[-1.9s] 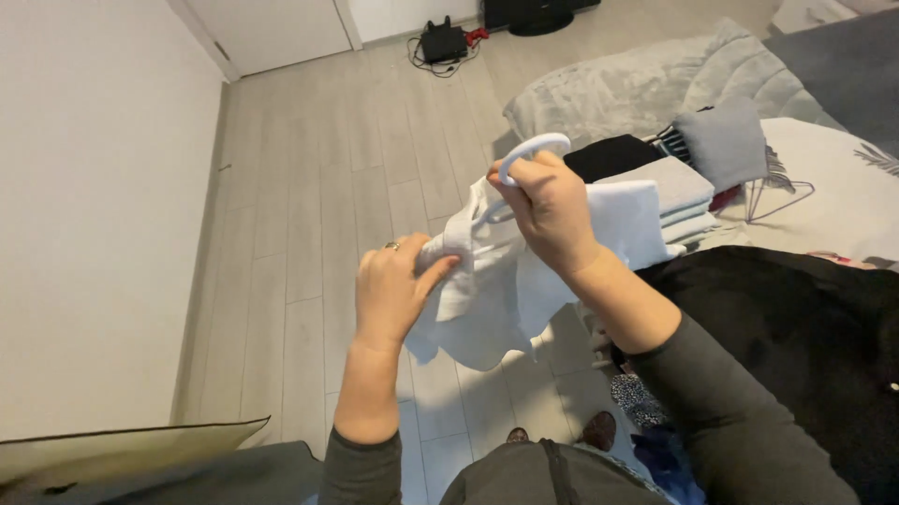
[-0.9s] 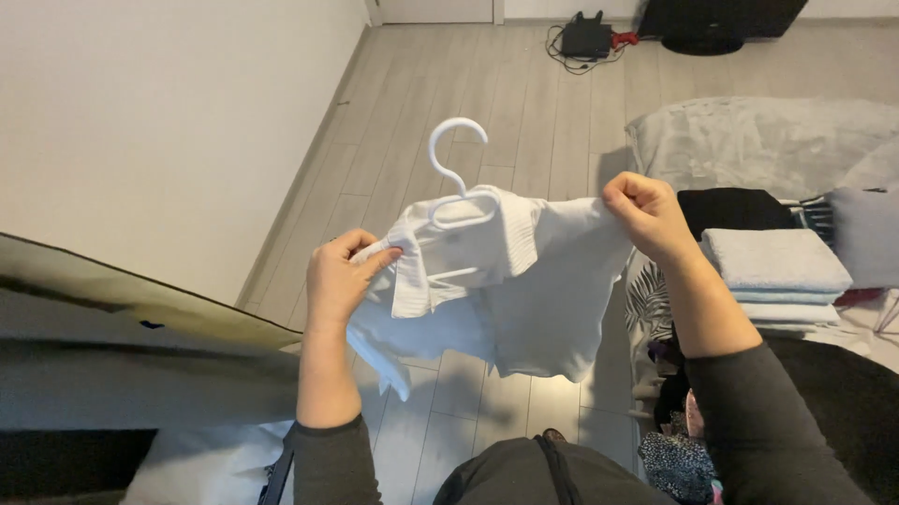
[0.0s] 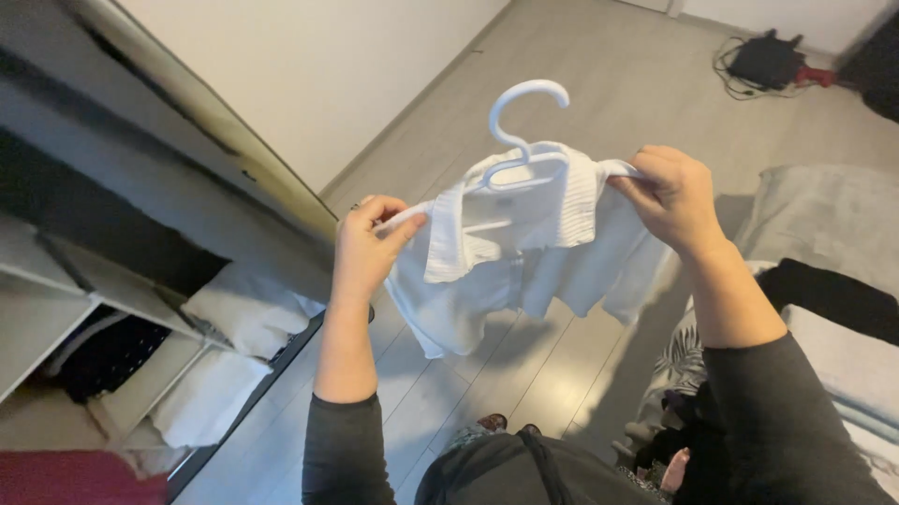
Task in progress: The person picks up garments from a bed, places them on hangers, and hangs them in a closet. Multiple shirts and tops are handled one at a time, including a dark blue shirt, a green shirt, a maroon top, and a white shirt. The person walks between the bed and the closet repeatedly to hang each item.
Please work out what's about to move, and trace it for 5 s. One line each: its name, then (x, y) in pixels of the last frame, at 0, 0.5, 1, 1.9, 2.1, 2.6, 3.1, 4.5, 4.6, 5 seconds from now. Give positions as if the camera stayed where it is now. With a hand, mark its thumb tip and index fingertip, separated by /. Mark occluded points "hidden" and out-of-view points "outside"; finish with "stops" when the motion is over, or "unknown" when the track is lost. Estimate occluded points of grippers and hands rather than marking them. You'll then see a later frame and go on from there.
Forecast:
white collared shirt: (517, 255) (430, 318) (320, 398) outside outside outside outside outside outside outside
white plastic hanger: (524, 171) (418, 236) (256, 332) (22, 449) outside outside outside outside outside outside
maroon top: (70, 480) (70, 480) (70, 480) (70, 480) (70, 480) (70, 480) (70, 480) outside outside outside
left hand: (425, 221)/(411, 216) (326, 298)/(326, 301) (193, 406)/(195, 402) outside outside outside outside outside outside outside
right hand: (612, 170)/(627, 187) (499, 227)/(488, 207) (361, 284)/(375, 288) (168, 375)/(189, 372) (133, 380)/(144, 384) (29, 502)/(35, 496) outside outside outside outside

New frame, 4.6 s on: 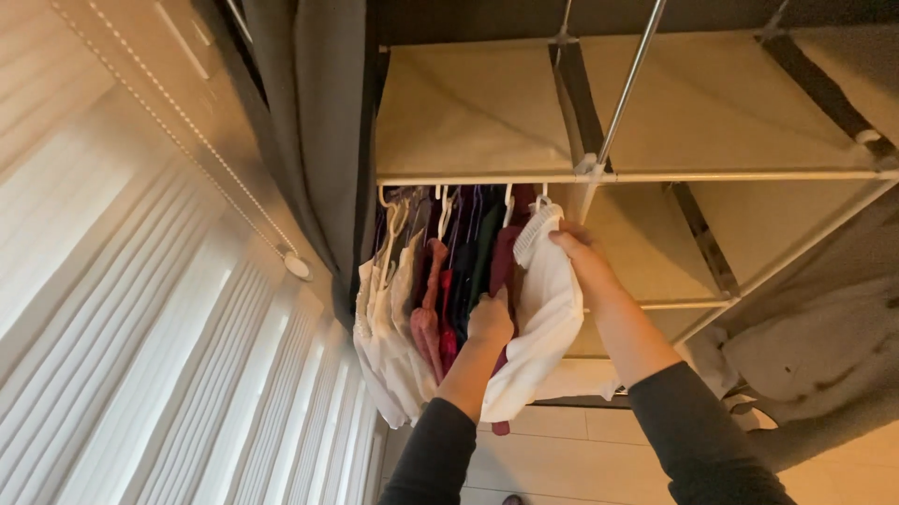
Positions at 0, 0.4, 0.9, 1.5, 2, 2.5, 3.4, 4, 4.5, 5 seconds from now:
white collared shirt: (544, 316) (533, 336) (544, 300) (536, 325) (536, 325) hidden hidden hidden hidden hidden
maroon top: (503, 274) (505, 281) (517, 299) (511, 311) (511, 311) hidden hidden hidden hidden hidden
left hand: (502, 314)/(502, 288) (505, 313)/(507, 286) (525, 339)/(530, 321) (558, 397)/(565, 381) (730, 471)/(754, 472) outside outside unknown
right hand: (549, 233)/(557, 225) (541, 263)/(553, 248) (544, 255)/(553, 246) (660, 399)/(664, 387) outside outside unknown

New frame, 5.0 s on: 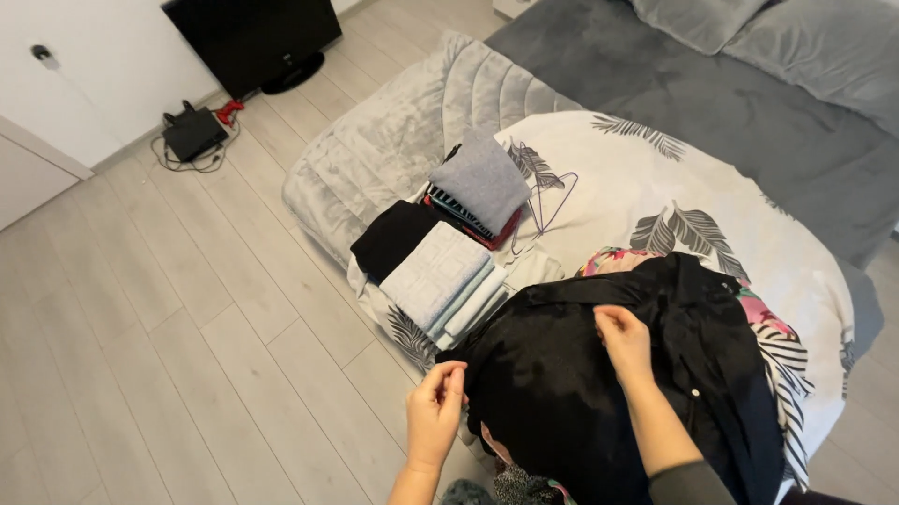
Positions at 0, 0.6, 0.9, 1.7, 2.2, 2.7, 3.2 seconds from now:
purple wire hanger: (551, 198) (551, 198) (542, 206) (595, 176) (560, 204) (723, 240) (657, 261)
purple wire hanger: hidden hidden hidden (582, 212) (551, 233) (572, 275) (550, 265)
left hand: (459, 373)/(469, 371) (461, 279)/(471, 281) (444, 272)/(452, 277) (444, 251)/(455, 258) (551, 280)/(551, 286) (495, 306)/(506, 315) (570, 307)/(556, 288)
right hand: (599, 316)/(593, 313) (542, 245)/(547, 243) (524, 235)/(542, 224) (601, 217)/(592, 220) (573, 269)/(557, 279) (704, 319)/(682, 320) (660, 352)/(638, 357)

